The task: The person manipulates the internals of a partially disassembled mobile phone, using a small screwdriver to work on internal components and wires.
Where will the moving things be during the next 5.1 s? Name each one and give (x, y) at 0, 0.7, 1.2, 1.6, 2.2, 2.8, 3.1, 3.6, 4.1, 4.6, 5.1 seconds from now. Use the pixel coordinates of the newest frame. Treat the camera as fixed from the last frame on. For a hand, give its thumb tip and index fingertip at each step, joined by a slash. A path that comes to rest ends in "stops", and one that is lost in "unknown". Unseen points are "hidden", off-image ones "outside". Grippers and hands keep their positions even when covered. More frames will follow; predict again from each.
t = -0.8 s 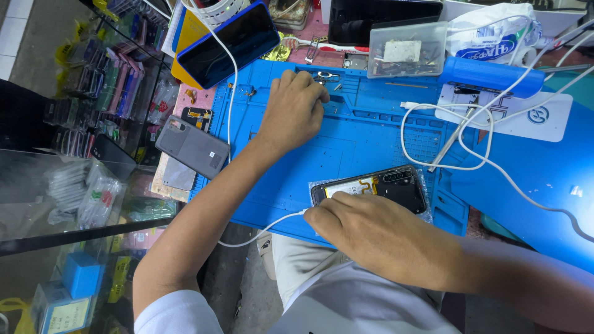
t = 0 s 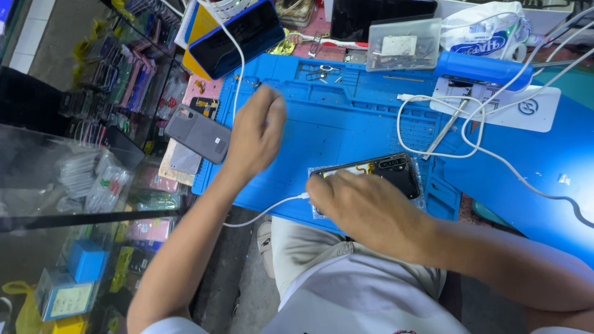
silver precision screwdriver with red cap: hidden (329, 179) (334, 184) (340, 211) (325, 212) hidden hidden hidden hidden hidden hidden
left hand: (279, 108)/(277, 114) (276, 171)/(280, 174) (278, 180)/(278, 184) (305, 216)/(306, 212) (320, 236)/(322, 211) (310, 233)/(312, 206) (284, 176)/(286, 153) (311, 102)/(321, 100) (317, 98)/(318, 94) (304, 94)/(302, 94) (282, 194)/(292, 197)
right hand: (326, 202)/(325, 190) (322, 179)/(346, 168) (328, 185)/(347, 169) (336, 217)/(347, 206) (329, 219)/(344, 207) (328, 230)/(333, 211) (324, 226)/(318, 212) (333, 220)/(326, 210) (333, 223)/(325, 213) (332, 220)/(326, 208) (318, 217)/(325, 199)

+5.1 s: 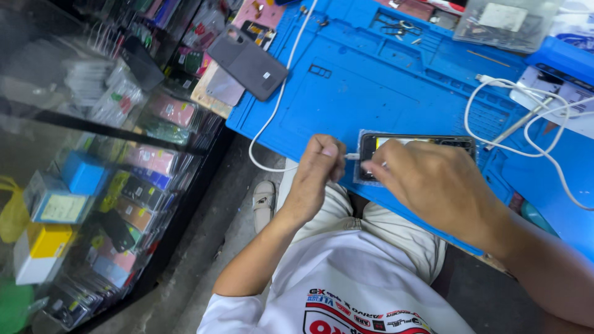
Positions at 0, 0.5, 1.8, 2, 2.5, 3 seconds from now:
silver precision screwdriver with red cap: hidden hidden (412, 142) (413, 146) (404, 131) (392, 129)
left hand: (328, 146)/(336, 152) (340, 162)/(347, 161) (346, 132)/(354, 138) (349, 134)/(356, 139) (366, 161)/(375, 137) (363, 160)/(369, 136)
right hand: (370, 176)/(384, 160) (374, 172)/(391, 159) (398, 137)/(438, 131) (398, 141)/(439, 133) (383, 138)/(405, 121) (373, 139)/(390, 119)

